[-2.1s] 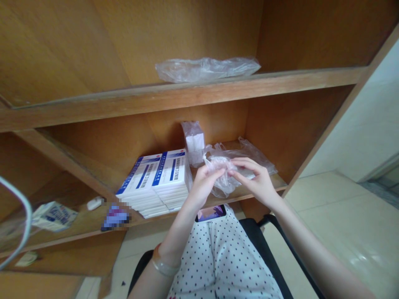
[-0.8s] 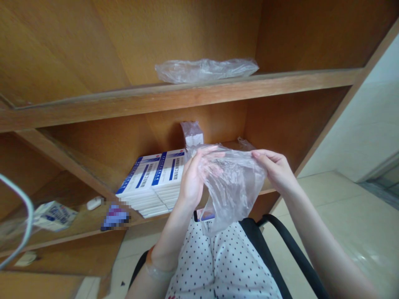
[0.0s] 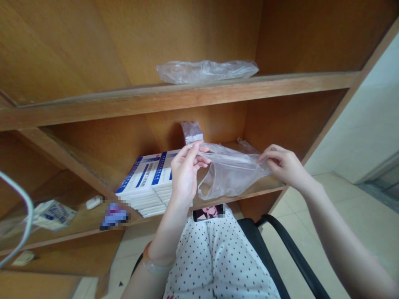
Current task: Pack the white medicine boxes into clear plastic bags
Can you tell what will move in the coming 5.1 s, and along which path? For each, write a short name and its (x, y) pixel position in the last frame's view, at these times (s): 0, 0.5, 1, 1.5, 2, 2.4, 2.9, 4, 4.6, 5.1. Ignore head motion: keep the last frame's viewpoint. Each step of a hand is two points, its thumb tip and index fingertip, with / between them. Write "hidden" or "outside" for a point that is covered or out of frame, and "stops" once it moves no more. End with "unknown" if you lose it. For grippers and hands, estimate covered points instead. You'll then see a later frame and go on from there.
clear plastic bag: (231, 172) (238, 164) (239, 169) (233, 168) (244, 173) (243, 179) (233, 179) (241, 165) (246, 159) (245, 158)
left hand: (200, 147)/(203, 143) (235, 191)/(221, 162) (227, 184)/(225, 183) (231, 182)/(226, 181) (214, 179)/(212, 173) (222, 187)/(214, 173) (224, 190)/(207, 178) (227, 176)/(228, 160) (227, 172)/(229, 154) (239, 164)/(236, 159)
right hand: (269, 161)/(258, 163) (267, 161)/(262, 156) (266, 166)/(268, 165) (244, 179)/(247, 187) (283, 168)/(285, 171) (271, 191)/(269, 195) (258, 184)/(252, 190) (260, 170)/(260, 168) (270, 171)/(263, 164) (248, 162)/(246, 154)

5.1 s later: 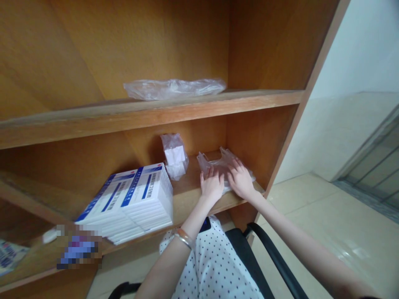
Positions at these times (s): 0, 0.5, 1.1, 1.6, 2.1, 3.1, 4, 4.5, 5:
clear plastic bag: (223, 170) (220, 173) (215, 179) (216, 176) stops
clear plastic bag: (172, 143) (172, 143) (172, 143) (171, 147) (190, 160) (195, 193) (198, 195) (197, 192) (199, 195)
bundle of white and blue medicine boxes: (175, 154) (175, 154) (175, 154) (174, 154) (188, 164) (191, 184) (193, 186) (195, 189) (197, 187)
left hand: (222, 175)/(219, 170) (222, 181)/(212, 171) (182, 182)/(176, 175) (181, 184)/(174, 175) (177, 181)/(177, 175) (197, 195)/(199, 189) (200, 211)/(201, 218) (186, 193)/(187, 189) (185, 186)/(176, 177)
right hand: (230, 173)/(228, 164) (226, 170)/(229, 163) (218, 165)/(222, 157) (164, 155)/(185, 138) (198, 167)/(206, 159) (203, 195)/(207, 194) (218, 202)/(216, 210) (205, 177)/(197, 174) (194, 165)/(197, 174)

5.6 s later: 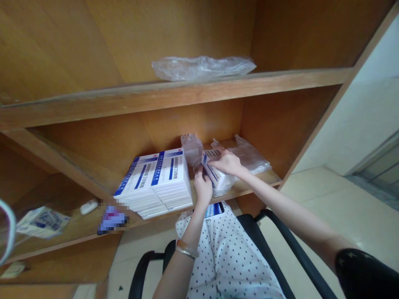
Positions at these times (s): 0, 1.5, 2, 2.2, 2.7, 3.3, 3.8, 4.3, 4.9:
clear plastic bag: (219, 184) hidden (251, 183) (248, 180) (225, 165) (228, 171) (242, 159) (236, 166) (229, 164)
bundle of white and blue medicine boxes: (216, 170) hidden hidden (201, 179) stops

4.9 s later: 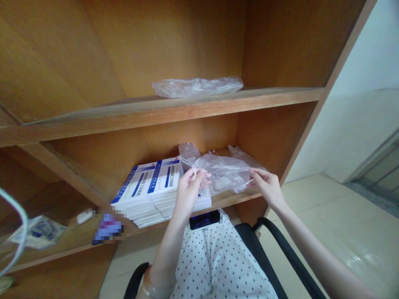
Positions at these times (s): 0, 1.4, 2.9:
clear plastic bag: (223, 173) (228, 187) (238, 169)
left hand: (209, 172)/(208, 174) (234, 195)/(228, 197) (231, 177)/(226, 165)
right hand: (250, 172)/(247, 171) (256, 191)/(256, 185) (261, 170)/(261, 161)

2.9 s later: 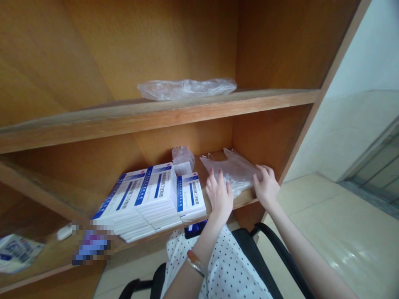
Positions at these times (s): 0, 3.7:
clear plastic bag: (234, 173) (228, 185)
left hand: (227, 182)/(221, 170) (196, 181)/(197, 176)
right hand: (258, 174)/(257, 165) (190, 145)/(192, 148)

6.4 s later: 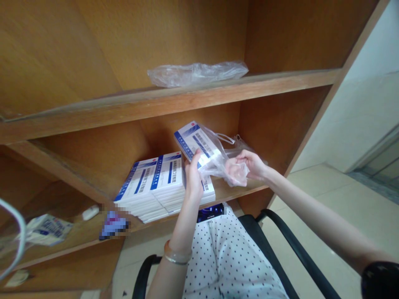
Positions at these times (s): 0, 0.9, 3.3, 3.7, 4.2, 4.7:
clear plastic bag: (221, 160) (223, 161) (197, 146) (198, 147) (214, 151) (232, 158)
bundle of white and blue medicine boxes: hidden (215, 145) hidden (202, 180) (195, 168) (195, 168)

